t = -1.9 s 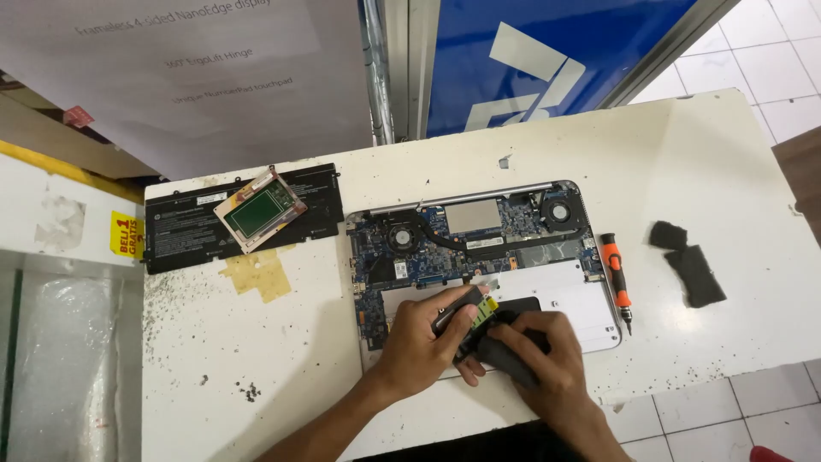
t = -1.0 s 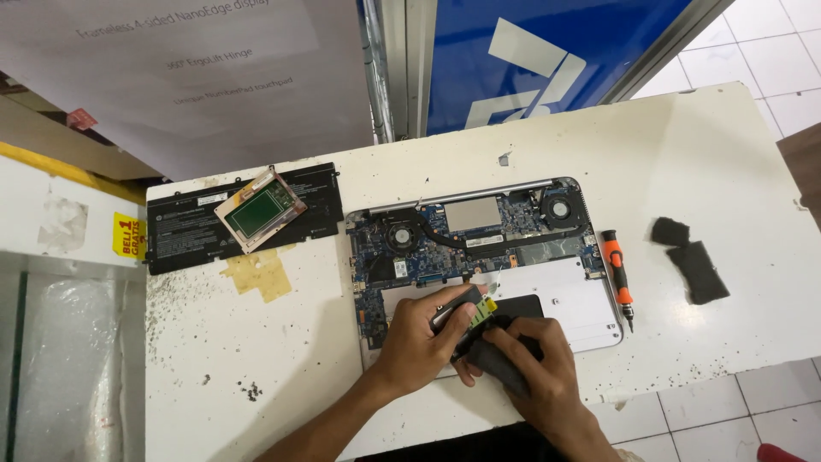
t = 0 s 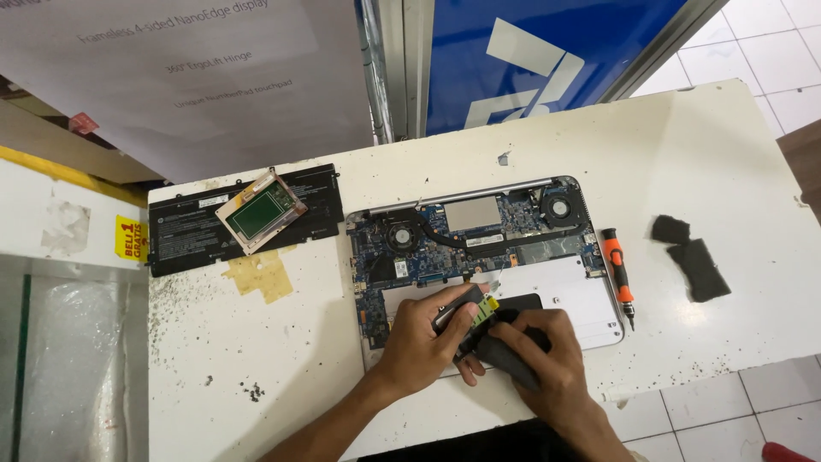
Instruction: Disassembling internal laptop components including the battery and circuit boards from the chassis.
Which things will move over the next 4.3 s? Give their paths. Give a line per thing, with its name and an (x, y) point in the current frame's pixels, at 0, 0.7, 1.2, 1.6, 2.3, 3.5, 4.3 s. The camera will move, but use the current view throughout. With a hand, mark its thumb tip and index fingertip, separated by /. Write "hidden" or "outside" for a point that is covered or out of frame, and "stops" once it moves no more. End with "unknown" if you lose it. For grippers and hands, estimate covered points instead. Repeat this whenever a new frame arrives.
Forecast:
right hand: (507, 342)/(499, 326) (506, 338)/(501, 320) (507, 336)/(501, 320) (502, 343)/(495, 326) (497, 346)/(496, 323) (489, 352)/(493, 328) (480, 350)/(486, 322)

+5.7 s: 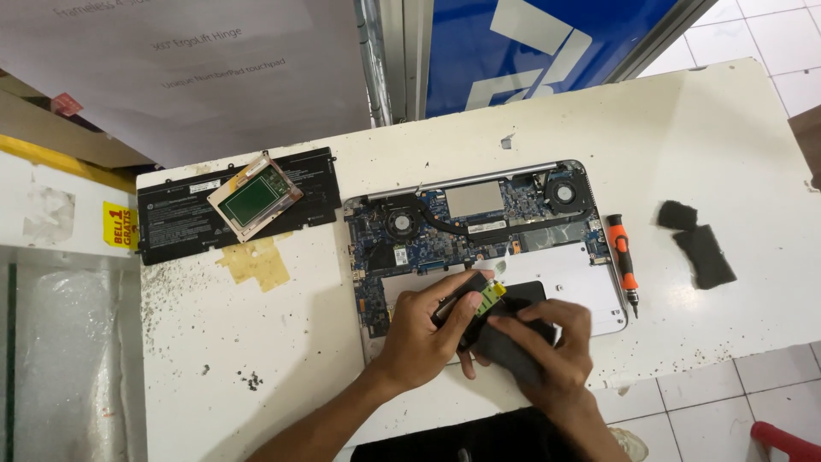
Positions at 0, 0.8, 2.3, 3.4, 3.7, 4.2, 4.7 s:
black circuit board with green label and ribbon cable: (476, 304) (473, 299) (477, 309) (476, 322) (481, 322) (469, 327) (479, 318)
dark gray foam sponge: (511, 352) (514, 349) (537, 328) (532, 332) (547, 315) (516, 333) (545, 301)
left hand: (478, 301)/(494, 275) (473, 297)/(491, 269) (482, 303)/(499, 280) (505, 343)/(513, 316) (500, 335)/(512, 305) (500, 344)/(511, 315) (497, 331)/(504, 299)
right hand: (491, 335)/(498, 317) (505, 328)/(501, 316) (542, 303)/(527, 293) (518, 319)/(504, 310) (541, 298)/(524, 287) (504, 319)/(485, 314) (538, 284)/(523, 275)

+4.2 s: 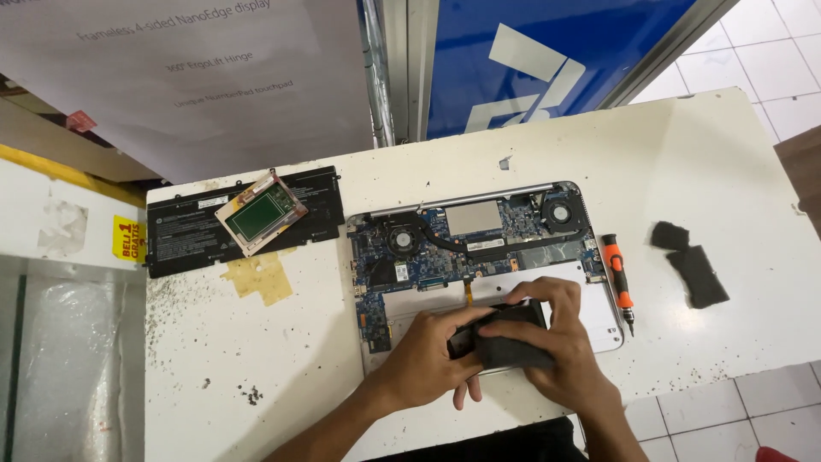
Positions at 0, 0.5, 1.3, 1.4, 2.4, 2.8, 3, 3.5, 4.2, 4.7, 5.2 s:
black circuit board with green label and ribbon cable: (467, 340) (476, 331) (457, 331) (455, 331) (467, 334) (479, 331) (462, 349) (479, 333) (467, 329) (469, 319) (456, 327)
dark gray foam sponge: (513, 346) (540, 316) (506, 340) (502, 334) (518, 330) (537, 319) (508, 349) (541, 321) (515, 348) (533, 311) (501, 327)
left hand: (497, 357)/(507, 329) (494, 344)/(501, 313) (493, 347)/(500, 320) (488, 351)/(498, 316) (492, 349)/(505, 306) (494, 345)/(498, 307) (481, 366)/(506, 315) (497, 346)/(505, 318) (492, 353)/(497, 310) (491, 330)/(495, 309) (481, 344)/(499, 308)
right hand: (501, 333)/(483, 328) (534, 299)/(519, 290) (498, 319)/(486, 310) (490, 319)/(473, 311) (499, 318)/(492, 307) (546, 301)/(516, 294) (495, 343)/(480, 329) (553, 311)/(518, 297) (512, 327)/(482, 327) (530, 295)/(510, 287) (494, 314)/(471, 310)

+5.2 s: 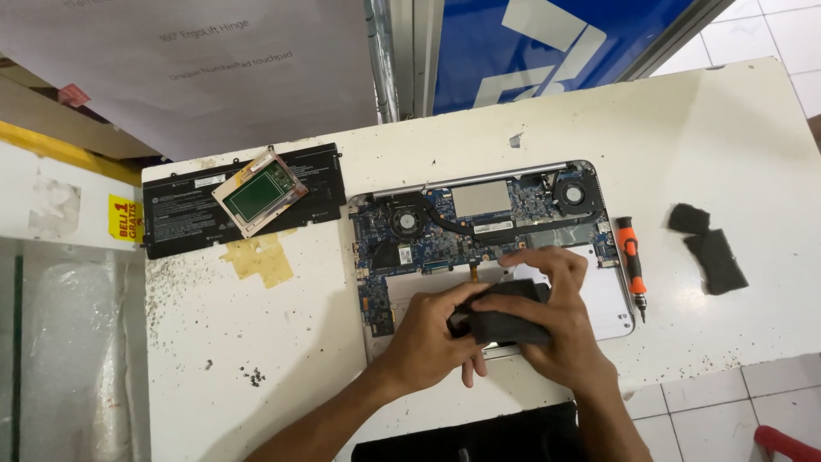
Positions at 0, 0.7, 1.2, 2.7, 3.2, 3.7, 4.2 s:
black circuit board with green label and ribbon cable: (462, 318) (477, 310) (482, 320) (479, 300) (481, 308) (470, 279) (478, 288)
dark gray foam sponge: (509, 320) (591, 300) (555, 325) (543, 328) (534, 344) (525, 343) (489, 349)
left hand: (488, 336)/(508, 299) (500, 322)/(504, 295) (507, 337)/(518, 298) (496, 318)/(505, 269) (479, 297)/(503, 269) (433, 269)/(455, 264) (429, 279)/(477, 256)
right hand: (502, 305)/(478, 301) (572, 278)/(569, 267) (565, 313)/(528, 301) (544, 315)/(518, 300) (518, 334)/(507, 320) (523, 328)/(511, 317) (490, 334)/(473, 314)

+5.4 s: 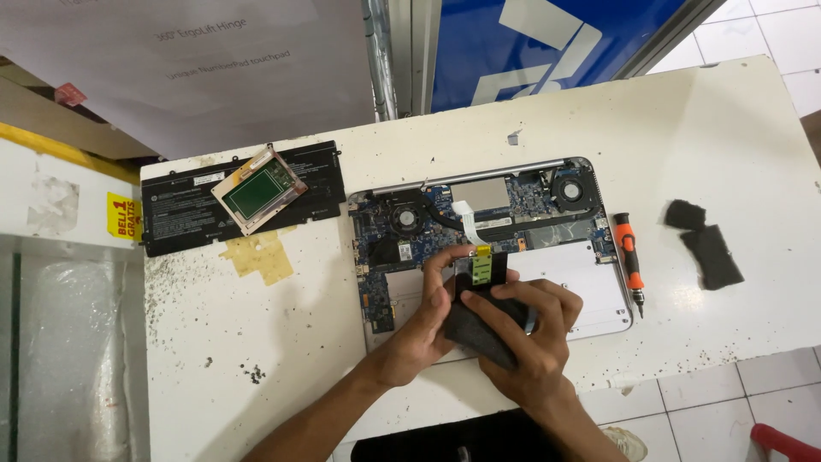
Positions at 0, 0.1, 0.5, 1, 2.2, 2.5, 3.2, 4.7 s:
black circuit board with green label and ribbon cable: (481, 277) (476, 277) (477, 287) (472, 283) (469, 285) (460, 281) (466, 284) (472, 288)
dark gray foam sponge: (484, 331) (480, 340) (493, 350) (492, 332) (495, 346) (486, 340) (497, 337) (497, 342)
left hand: (439, 288)/(473, 253) (434, 285)/(470, 253) (440, 290)/(478, 256) (447, 312)/(481, 260) (453, 360)/(471, 307) (443, 355)/(460, 300) (449, 355)/(462, 301) (443, 350)/(462, 303)
right hand: (487, 312)/(473, 296) (482, 327)/(462, 307) (486, 335)/(472, 320) (492, 322)/(479, 297) (473, 322)/(466, 313) (473, 318)/(465, 306) (483, 318)/(471, 304) (487, 315)/(476, 306)

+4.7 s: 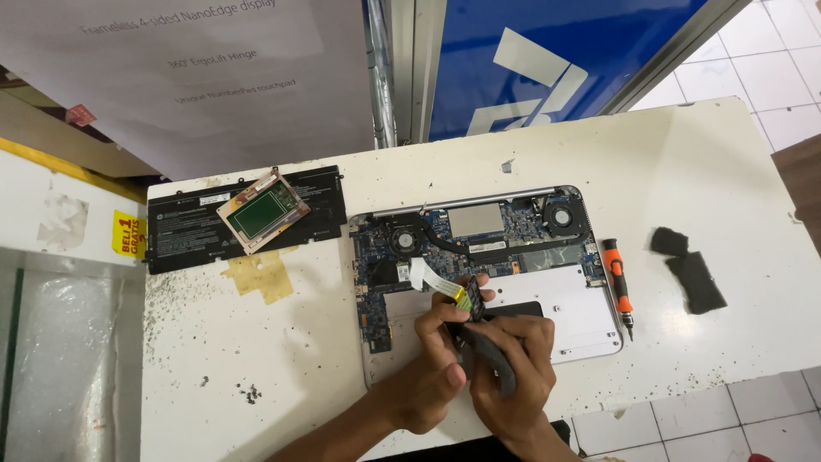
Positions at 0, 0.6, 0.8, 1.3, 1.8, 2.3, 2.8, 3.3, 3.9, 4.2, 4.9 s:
black circuit board with green label and ribbon cable: (471, 304) (471, 306) (470, 304) (450, 303) (453, 302) (396, 300) (400, 296) (436, 292) (446, 291) stops
dark gray foam sponge: (494, 358) (490, 360) (489, 358) (518, 363) (472, 359) (539, 351) (506, 357) (500, 345) (469, 347) stops
left hand: (444, 363)/(462, 318) (428, 363)/(447, 319) (426, 358)/(448, 315) (403, 323)/(431, 294) (419, 340)/(442, 302) (392, 269)/(402, 274) (384, 261)/(405, 270) (435, 284)/(437, 261) (446, 290)/(453, 253) stops
right hand: (484, 332)/(473, 323) (474, 336)/(475, 325) (489, 336)/(475, 328) (495, 347)/(505, 338) (476, 352)/(476, 339) (513, 335)/(506, 328) (477, 342)/(475, 339) (505, 339)/(485, 319) (474, 331)/(460, 314) (469, 329)/(462, 317) (468, 335)/(456, 313)

